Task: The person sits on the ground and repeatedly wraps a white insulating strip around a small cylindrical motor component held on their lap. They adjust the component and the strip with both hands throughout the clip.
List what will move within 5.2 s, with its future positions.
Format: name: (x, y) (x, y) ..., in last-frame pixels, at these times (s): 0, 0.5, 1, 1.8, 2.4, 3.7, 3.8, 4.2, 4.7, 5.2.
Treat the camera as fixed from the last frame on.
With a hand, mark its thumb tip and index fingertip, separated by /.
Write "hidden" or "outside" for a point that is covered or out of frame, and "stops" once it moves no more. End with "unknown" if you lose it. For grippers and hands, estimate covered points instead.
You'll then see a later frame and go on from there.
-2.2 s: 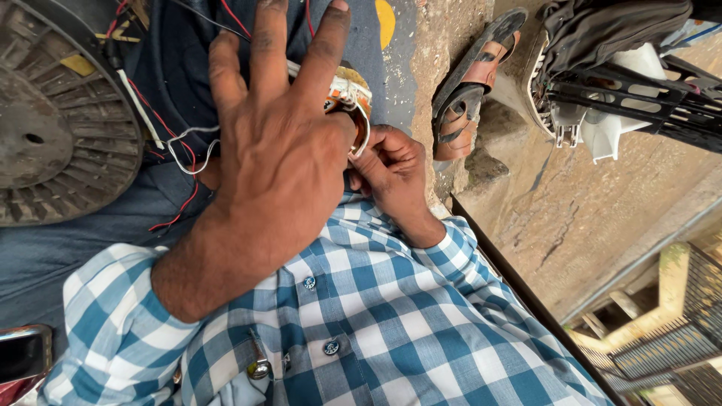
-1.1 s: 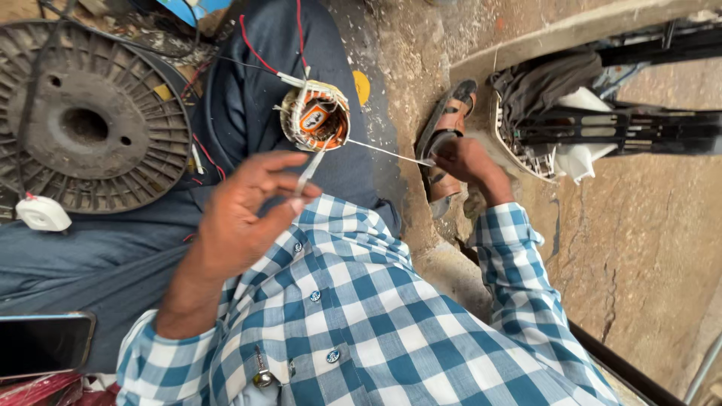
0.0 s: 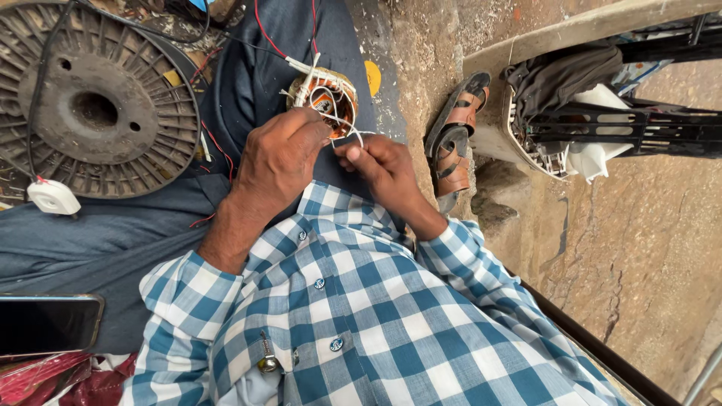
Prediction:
copper-wound motor stator: (324, 104) (319, 98) (324, 103) (324, 102) (333, 119) (331, 115) (332, 115) (331, 115) (332, 116) (328, 106)
white binding string: (341, 124) (331, 114) (348, 121) (366, 127) (353, 162) (370, 158) (371, 158) (369, 156) (372, 150) (361, 152)
left hand: (322, 136)/(323, 128) (336, 142)/(323, 137) (337, 137)/(322, 137) (336, 140)/(323, 136) (314, 142)/(313, 145) (337, 162)/(334, 155) (339, 162)/(335, 155) (336, 154)/(334, 145) (332, 158)/(340, 145) (328, 156)/(337, 143)
right hand: (347, 147)/(336, 148) (338, 113)/(344, 106) (346, 136)/(354, 130) (374, 127)/(374, 130) (370, 141)/(372, 148) (354, 154)/(363, 140) (354, 152)/(363, 140) (357, 152)/(362, 139) (347, 143)/(361, 141) (333, 139)/(350, 135)

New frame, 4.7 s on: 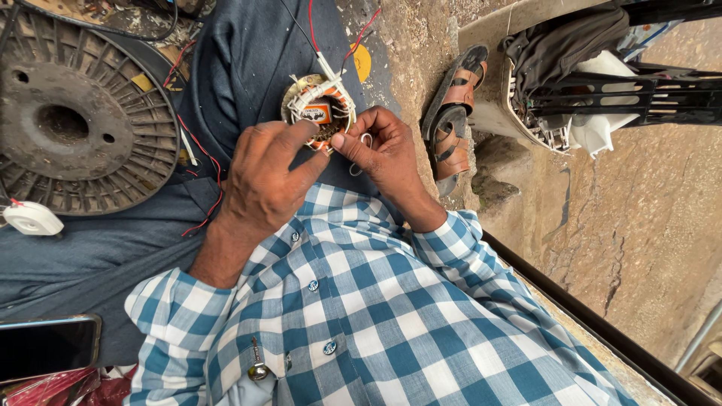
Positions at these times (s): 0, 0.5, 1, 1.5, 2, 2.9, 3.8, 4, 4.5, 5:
copper-wound motor stator: (318, 113) (314, 102) (320, 108) (320, 112) (320, 112) (320, 112) (320, 112) (320, 112) (313, 99) (306, 79)
white binding string: (363, 144) (351, 147) (339, 150) (300, 170) (294, 177) (302, 160) (282, 163) (299, 157) (327, 141) (275, 143)
left hand: (321, 159)/(328, 145) (316, 156)/(325, 142) (318, 163)/(326, 146) (305, 242)/(307, 207) (230, 194)/(227, 186) (310, 190)/(310, 175) (305, 187)/(307, 179) (276, 165)/(274, 161) (288, 113)/(290, 105) (298, 121)/(296, 120)
right hand: (336, 139)/(351, 135) (321, 135)/(339, 130) (337, 162)/(350, 153) (363, 238)/(353, 221) (361, 174)/(361, 168) (329, 177)/(330, 175) (337, 173)/(338, 172) (342, 173)/(340, 177) (333, 158)/(340, 163) (333, 155)/(341, 163)

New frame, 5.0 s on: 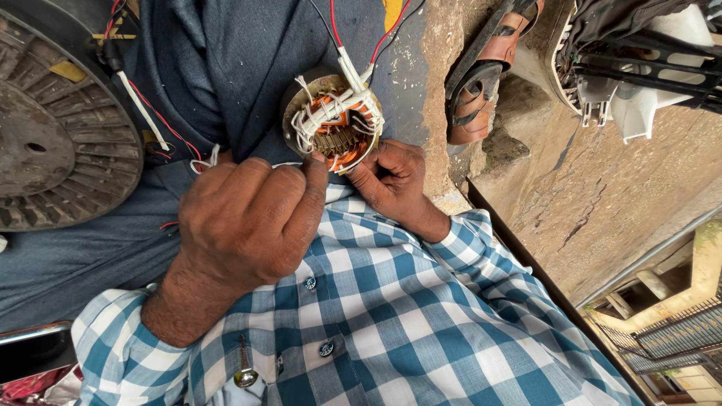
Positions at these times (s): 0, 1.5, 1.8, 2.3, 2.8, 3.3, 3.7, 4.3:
copper-wound motor stator: (333, 123) (334, 146) (334, 146) (334, 146) (334, 146) (337, 145) (339, 156) (332, 130)
white binding string: (282, 165) (330, 199) (392, 164) (349, 201) (355, 193) (360, 185) (355, 190) (340, 155)
left hand: (317, 169)/(313, 164) (325, 255)/(330, 215) (326, 236)/(336, 207) (336, 224)/(344, 183) (327, 223)/(338, 215) (332, 187)/(338, 182) (342, 191)/(340, 191) (343, 188)/(349, 182)
right hand: (348, 164)/(355, 170) (363, 165)/(373, 155) (444, 158)/(446, 154) (423, 152)/(437, 136) (355, 194)/(357, 188) (367, 190)/(371, 187) (363, 199)/(368, 192) (337, 139)/(333, 125)

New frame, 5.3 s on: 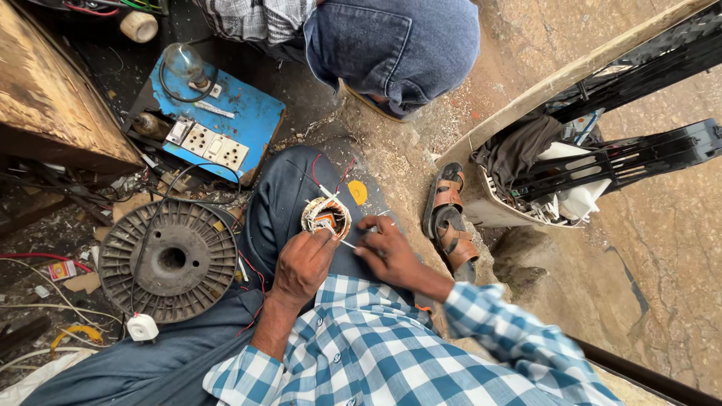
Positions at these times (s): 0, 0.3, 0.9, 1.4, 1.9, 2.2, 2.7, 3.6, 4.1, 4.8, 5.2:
white binding string: (347, 244) (372, 245) (352, 240) hidden hidden hidden hidden hidden (362, 270) (348, 262) (339, 257)
left hand: (334, 245)/(334, 238) (334, 243)/(334, 236) (335, 242)/(331, 238) (330, 260)/(328, 239) (314, 255)/(318, 245) (283, 239)/(269, 224) (302, 227)/(293, 207) (315, 230)/(295, 201) (320, 211)/(313, 204) (307, 224)/(293, 205) (343, 290)/(333, 256)
right hand: (358, 253)/(362, 249) (405, 256)/(403, 243) (375, 218)/(373, 231) (332, 240)/(343, 246) (347, 241)/(351, 257) (344, 239)/(346, 258) (335, 242)/(346, 260) (325, 230)/(344, 252) (322, 229)/(342, 250) (320, 225)/(340, 248) (345, 245)/(341, 252)

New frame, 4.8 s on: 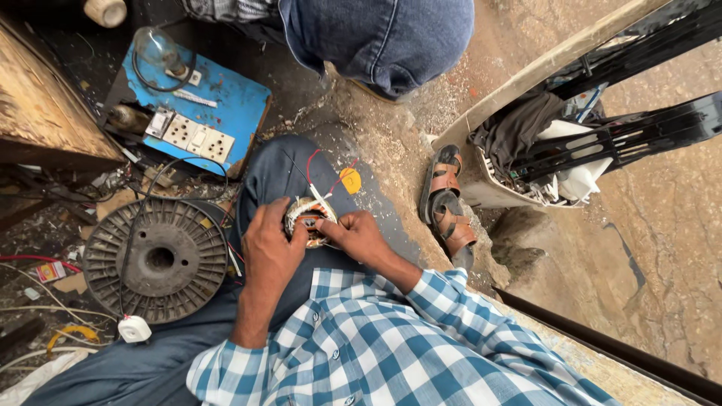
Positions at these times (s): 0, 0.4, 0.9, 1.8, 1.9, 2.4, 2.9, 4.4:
white binding string: (344, 257) (335, 253) (298, 294) (326, 262) (327, 262) (326, 254) (308, 295) (289, 273)
left hand: (301, 220)/(285, 201) (341, 285)/(329, 250) (239, 322)/(238, 314) (324, 284)/(328, 274) (324, 285)/(327, 273) (308, 283)/(303, 269) (277, 280)/(273, 279) (267, 254)/(260, 252)
right hand: (314, 221)/(336, 243) (341, 239)/(337, 247) (344, 234)/(338, 242) (321, 289)/(312, 275) (320, 286)/(317, 280) (320, 278)/(317, 270) (333, 267)/(335, 266) (336, 260)/(340, 256)

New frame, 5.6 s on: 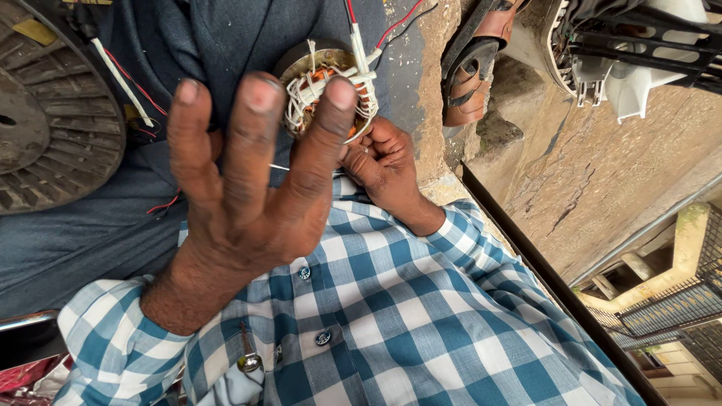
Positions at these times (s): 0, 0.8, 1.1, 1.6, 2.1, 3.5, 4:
white binding string: (280, 168) (322, 164) (337, 163) (335, 177) (332, 183) (345, 188) (340, 149)
left hand: (299, 140)/(322, 94) (336, 128)/(336, 72) (339, 191)/(334, 170) (340, 227)/(343, 216) (336, 228)/(343, 221) (330, 180)/(329, 176) (327, 167)/(332, 160)
right hand: (344, 152)/(343, 137) (340, 172)/(336, 165) (344, 195)/(340, 185) (353, 153)/(358, 149) (383, 154)/(408, 125) (359, 187)/(364, 178) (365, 144)/(370, 139)

